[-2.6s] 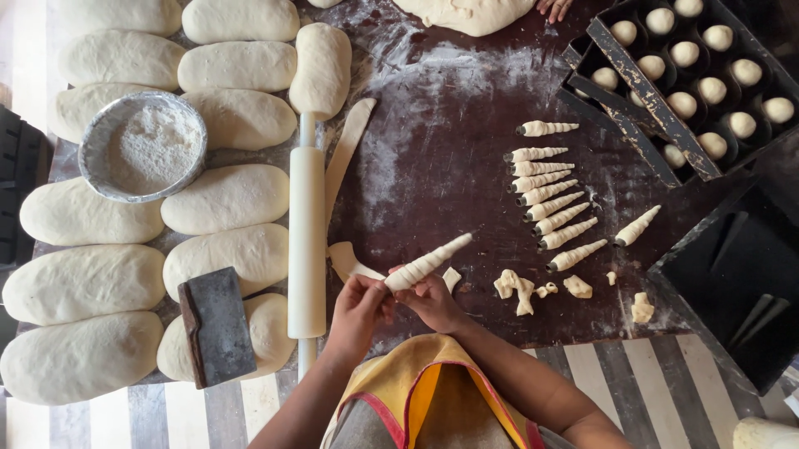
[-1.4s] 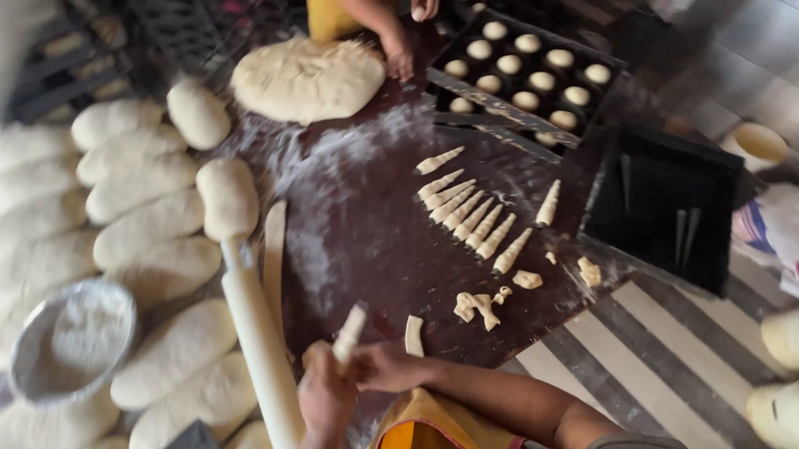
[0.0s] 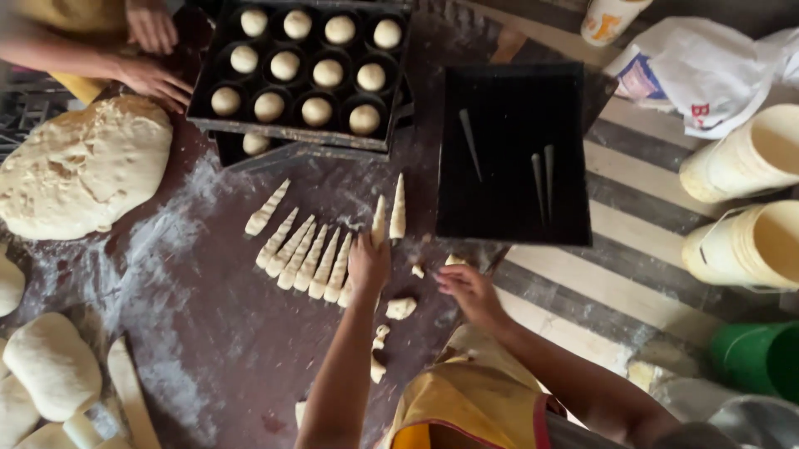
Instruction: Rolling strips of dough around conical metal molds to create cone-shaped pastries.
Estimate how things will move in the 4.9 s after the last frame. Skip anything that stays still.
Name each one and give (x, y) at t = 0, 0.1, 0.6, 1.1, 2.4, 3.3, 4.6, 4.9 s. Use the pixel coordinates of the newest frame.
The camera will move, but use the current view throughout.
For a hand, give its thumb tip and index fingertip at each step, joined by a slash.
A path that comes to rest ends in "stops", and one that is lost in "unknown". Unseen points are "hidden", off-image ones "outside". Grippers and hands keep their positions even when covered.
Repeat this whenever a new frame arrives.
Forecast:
dough-wrapped cone: (380, 222) (380, 205) (403, 203) stops
conical metal mold: (471, 142) (471, 142) (484, 148) (488, 142) outside outside outside outside
left hand: (385, 240)/(371, 233) (384, 224)/(372, 215) (400, 325)/(390, 307) (397, 366)/(385, 355) outside outside outside outside
right hand: (445, 281)/(441, 271) (469, 267)/(464, 257) (488, 175)/(493, 170) (484, 159)/(486, 163) outside outside outside outside

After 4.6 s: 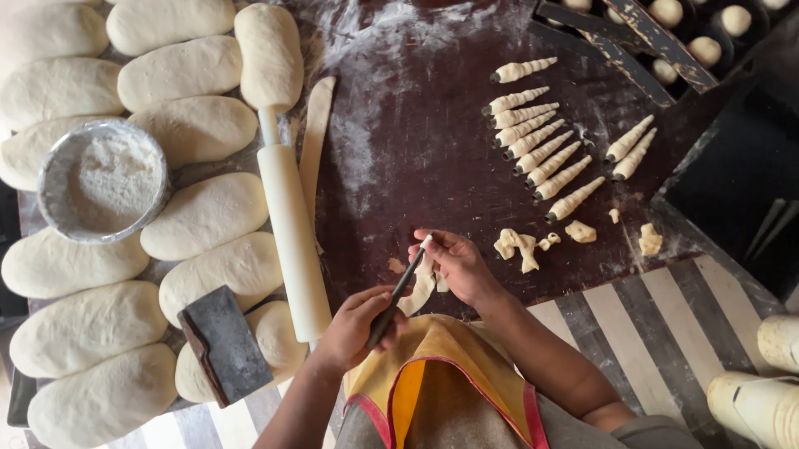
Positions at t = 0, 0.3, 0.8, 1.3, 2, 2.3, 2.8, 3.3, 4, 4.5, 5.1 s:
conical metal mold: (399, 289) (400, 289) (403, 292) (402, 287) (411, 268) (408, 265) (408, 264) (411, 264) (417, 264) (424, 259) (429, 257)
short dough strip: (422, 286) (420, 288) (421, 289) (417, 290) (414, 289) (411, 290) (404, 288) (405, 289) (408, 283) (421, 261) (425, 258)
left hand: (385, 297)/(407, 291) (385, 300)/(402, 294) (383, 298)/(406, 303) (376, 297)/(398, 300) (363, 280)/(385, 284) (362, 281)/(371, 280) (359, 278)/(364, 272) (367, 276)/(373, 268) (375, 275)/(382, 269) (378, 274)/(383, 279) (387, 277)/(386, 275)
right hand: (430, 243)/(417, 236) (429, 249)/(419, 242) (429, 250)/(418, 243) (427, 256)/(415, 250) (428, 261)/(418, 251) (417, 266)/(409, 257) (414, 267)/(406, 254) (415, 267)/(405, 255) (416, 271)/(406, 257) (414, 271)/(403, 258) (409, 274)/(398, 260)

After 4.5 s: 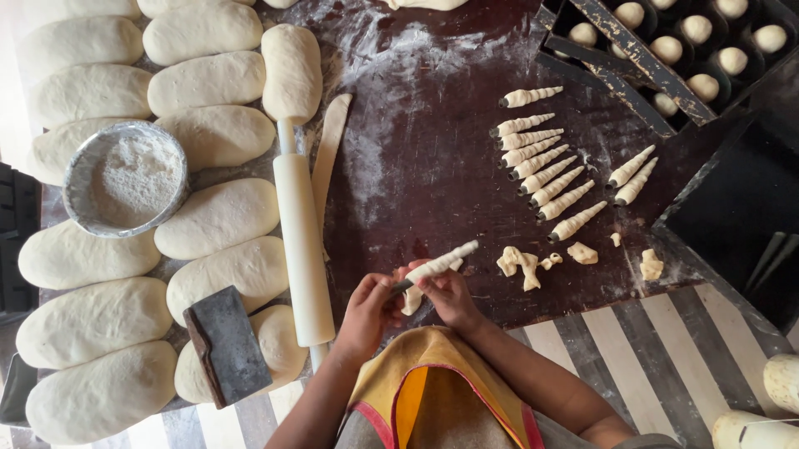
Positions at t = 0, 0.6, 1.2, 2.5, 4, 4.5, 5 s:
conical metal mold: (432, 268) (437, 266) (434, 259) (425, 250) (406, 250) (519, 227) (599, 193)
short dough strip: (428, 271) (433, 267) (432, 262) (424, 252) (406, 250) (519, 227) (599, 193)
left hand: (386, 281)/(391, 286) (394, 284)/(393, 282) (390, 283)/(390, 286) (393, 291)/(392, 290) (399, 272)/(388, 265) (509, 245)/(501, 232) (583, 222)/(575, 202)
right hand: (421, 279)/(411, 266) (416, 282)/(406, 268) (415, 282)/(403, 269) (414, 284)/(402, 278) (432, 326)/(421, 322) (509, 255)/(497, 254) (555, 239)/(549, 236)

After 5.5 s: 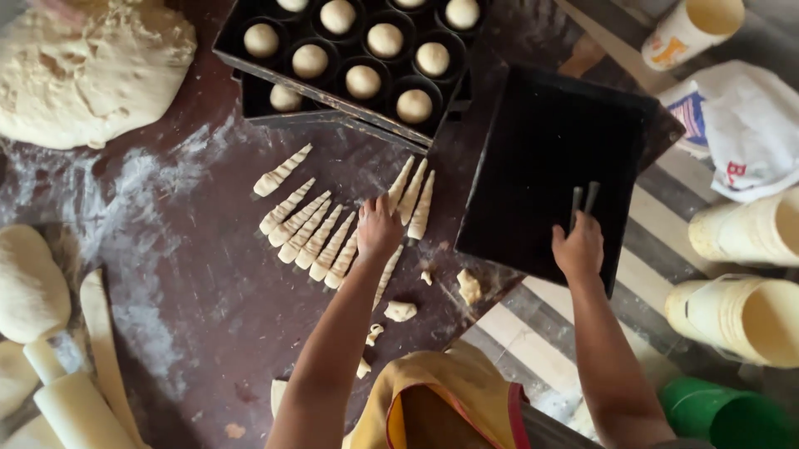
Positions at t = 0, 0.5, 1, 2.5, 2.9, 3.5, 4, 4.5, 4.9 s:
conical metal mold: (576, 210) (581, 208) (357, 375) hidden outside outside outside outside outside
long dough strip: (105, 349) (105, 349) (105, 349) (79, 378) (223, 434) outside (286, 407) outside outside
left hand: (399, 213)/(387, 195) (359, 361)/(354, 348) (347, 401)/(341, 388) unknown
right hand: (556, 225)/(575, 209) (576, 204)/(584, 200) (365, 383)/(350, 371) (131, 327)/(127, 310) (279, 372)/(274, 354) outside (377, 392)/(375, 381) (200, 426)/(199, 409) (184, 437)/(190, 429)

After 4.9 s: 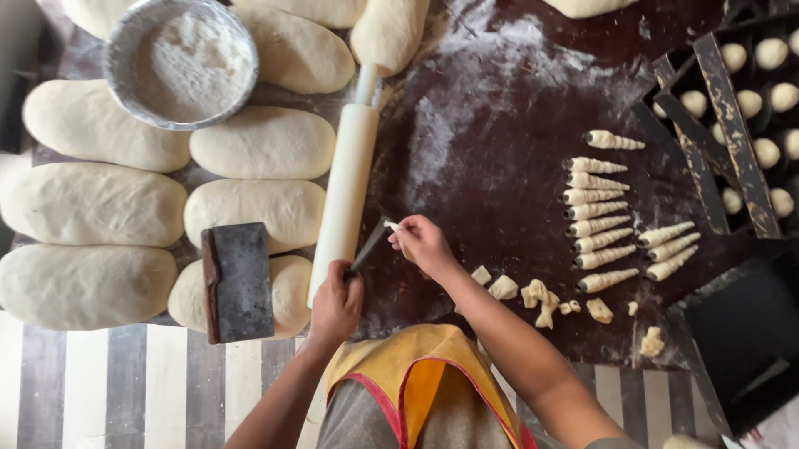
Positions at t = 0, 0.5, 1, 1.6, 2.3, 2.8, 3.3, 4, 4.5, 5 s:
conical metal mold: (367, 248) (434, 270) (452, 256) (429, 256) (427, 302) (427, 299) (412, 306) (416, 302) (417, 301) (434, 295)
long dough strip: (402, 239) (438, 293) (454, 346) (450, 319) (456, 320) (454, 318) (453, 319) (453, 319) (459, 319) (475, 316)
left hand: (356, 279)/(349, 265) (426, 286)/(427, 277) (428, 270)/(423, 260) (416, 285)/(408, 271) (408, 317)/(411, 301) (398, 313)/(402, 313) (385, 304)/(396, 303) (381, 304)/(386, 298) (375, 299)/(384, 296) (385, 294)/(392, 294)
right hand: (396, 234)/(398, 232) (434, 277)/(433, 271) (435, 320)/(425, 319) (452, 300)/(447, 289) (462, 289)/(457, 279) (457, 289)/(450, 283) (457, 292)/(450, 283) (450, 302)/(441, 290) (446, 306)/(439, 292) (450, 302)/(445, 287)

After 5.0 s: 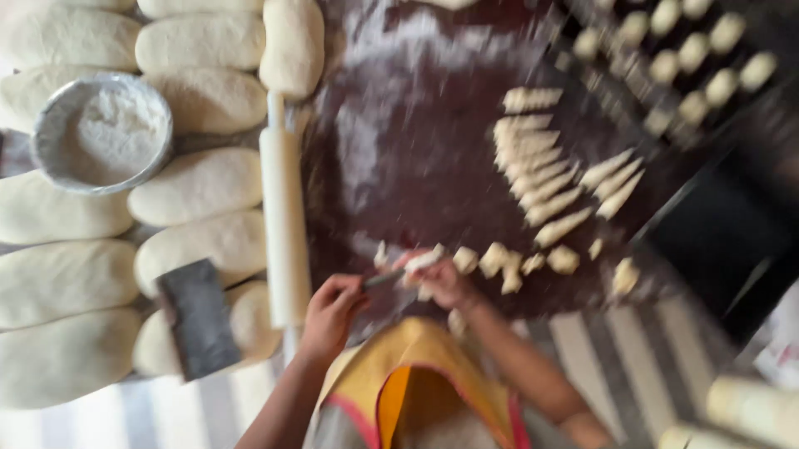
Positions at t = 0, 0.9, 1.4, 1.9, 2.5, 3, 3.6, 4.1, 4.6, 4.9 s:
conical metal mold: (397, 271) (445, 273) (444, 272) (452, 273) (462, 270) (462, 268) (459, 263) (461, 261) (463, 262) (459, 256)
long dough strip: (424, 272) (465, 301) (463, 306) (460, 315) (459, 295) (459, 276) (458, 267) (459, 263) stops
left hand: (351, 282)/(359, 281) (415, 311)/(415, 305) (413, 310)/(417, 298) (420, 310)/(425, 298) (430, 306)/(434, 301) (434, 307)/(434, 304) (433, 300)/(434, 299) (435, 301)/(437, 300) (430, 305)/(435, 302) (437, 303)/(435, 301)
right hand: (414, 273)/(406, 261) (456, 270)/(436, 262) (452, 268)/(432, 260) (460, 278)/(439, 269) (463, 283)/(444, 273) (456, 289)/(439, 280) stops

